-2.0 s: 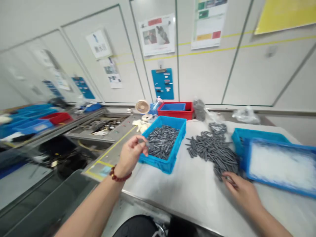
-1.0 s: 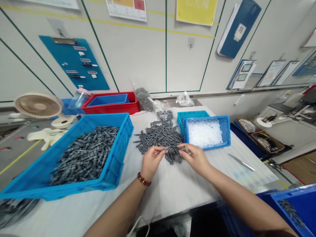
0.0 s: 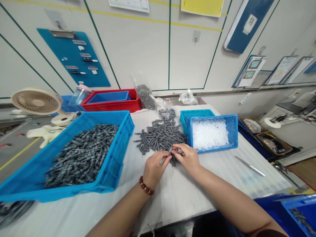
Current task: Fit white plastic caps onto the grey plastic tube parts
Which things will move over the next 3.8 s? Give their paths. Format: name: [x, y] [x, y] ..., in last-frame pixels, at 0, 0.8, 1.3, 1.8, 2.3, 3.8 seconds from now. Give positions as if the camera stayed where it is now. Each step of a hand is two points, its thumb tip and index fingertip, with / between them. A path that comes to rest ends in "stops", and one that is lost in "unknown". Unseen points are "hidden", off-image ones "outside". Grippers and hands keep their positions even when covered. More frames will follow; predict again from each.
slim silver metal tool: [178, 151] [177, 154] [178, 154] [178, 153] [178, 152] [217, 133]
grey plastic tube part: [165, 157] [170, 153] [171, 153] [171, 152] [171, 153] [69, 153]
left hand: [170, 156]/[170, 156] [170, 158]/[171, 159] [170, 159]/[173, 158] [170, 158]/[171, 159] [168, 158]/[169, 161] [86, 148]/[84, 145]
right hand: [173, 150]/[171, 147] [176, 154]/[172, 155] [176, 155]/[174, 156] [175, 154]/[176, 157] [177, 153]/[177, 156] [208, 133]/[207, 134]

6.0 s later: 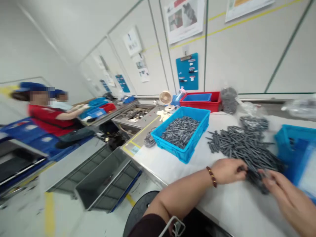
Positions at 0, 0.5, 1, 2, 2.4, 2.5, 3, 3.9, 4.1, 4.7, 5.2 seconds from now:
slim silver metal tool: [266, 174] [258, 171] [254, 174] [235, 184] [243, 181] [250, 180] [259, 179] [255, 185] stops
grey plastic tube part: [242, 169] [239, 159] [240, 163] [238, 173] [234, 157] [234, 157] [244, 167] [247, 177] [247, 175] [242, 173] [243, 174]
left hand: [242, 172]/[244, 170] [243, 160]/[239, 158] [243, 164]/[240, 163] [247, 165]/[242, 167] [241, 156]/[236, 159] [240, 156]/[234, 157] [244, 167]/[242, 167] [252, 180]/[253, 179] [250, 178]/[255, 178] [246, 176]/[251, 178] [249, 178]/[252, 180]
right hand: [260, 176]/[255, 173] [262, 176]/[253, 176] [260, 179]/[247, 174] [232, 187]/[240, 187] [242, 182]/[240, 182] [249, 181]/[248, 185] [257, 180]/[257, 187] [252, 184]/[255, 190] [253, 184]/[253, 188] [255, 186]/[255, 190] [250, 182]/[256, 191]

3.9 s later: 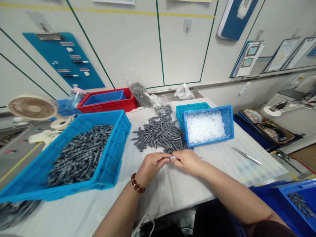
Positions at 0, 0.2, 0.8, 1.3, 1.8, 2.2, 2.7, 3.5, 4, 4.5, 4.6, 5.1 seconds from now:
slim silver metal tool: [174, 159] [173, 157] [173, 158] [173, 158] [175, 150] [173, 151] [174, 155] [175, 157] [174, 157] [175, 157] [176, 156] [177, 150]
grey plastic tube part: hidden hidden hidden hidden [156, 150] [163, 153] [162, 154] [165, 157] [163, 156] [164, 157] [164, 157] [151, 150]
left hand: [169, 158]/[171, 156] [168, 158]/[171, 155] [166, 158]/[170, 157] [167, 159]/[170, 158] [158, 153]/[159, 149] [163, 155]/[165, 156] [166, 155]/[169, 153] [168, 158]/[173, 155] [168, 156]/[170, 155] [168, 157]/[171, 155] [168, 157]/[170, 154] [159, 146]/[158, 152]
right hand: [172, 160]/[175, 162] [173, 160]/[174, 162] [174, 160]/[175, 163] [171, 159]/[176, 162] [174, 151]/[175, 156] [174, 152]/[173, 156] [175, 156]/[174, 159] [173, 159]/[173, 161] [175, 158]/[174, 162] [172, 158]/[177, 161] [173, 157]/[178, 160] [176, 151]/[174, 154]

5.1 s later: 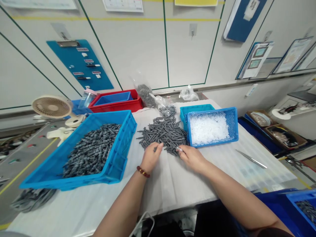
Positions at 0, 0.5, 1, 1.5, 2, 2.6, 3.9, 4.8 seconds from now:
slim silver metal tool: [180, 149] [177, 152] [176, 155] [177, 155] [178, 157] [176, 157] [178, 151] [178, 153]
grey plastic tube part: hidden [160, 149] [163, 154] [163, 156] [166, 158] [163, 156] [145, 142] hidden
left hand: [163, 145]/[162, 151] [164, 148]/[165, 148] [168, 153]/[171, 152] [170, 155]/[173, 154] [172, 157]/[176, 155] [169, 155]/[172, 154] [151, 141]/[152, 139] [145, 150]/[147, 148]
right hand: [179, 151]/[177, 154] [179, 153]/[177, 158] [178, 156]/[175, 157] [178, 158]/[175, 158] [175, 158]/[177, 161] [178, 158]/[173, 160] [178, 153]/[177, 155] [178, 154]/[176, 155]

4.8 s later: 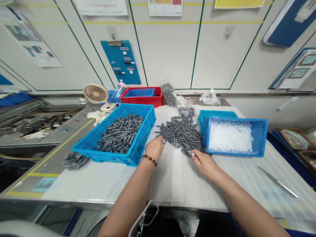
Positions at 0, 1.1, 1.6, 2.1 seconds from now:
left hand: [161, 144]/[163, 142] [181, 148]/[183, 144] [185, 156]/[188, 152] [185, 155]/[187, 152]

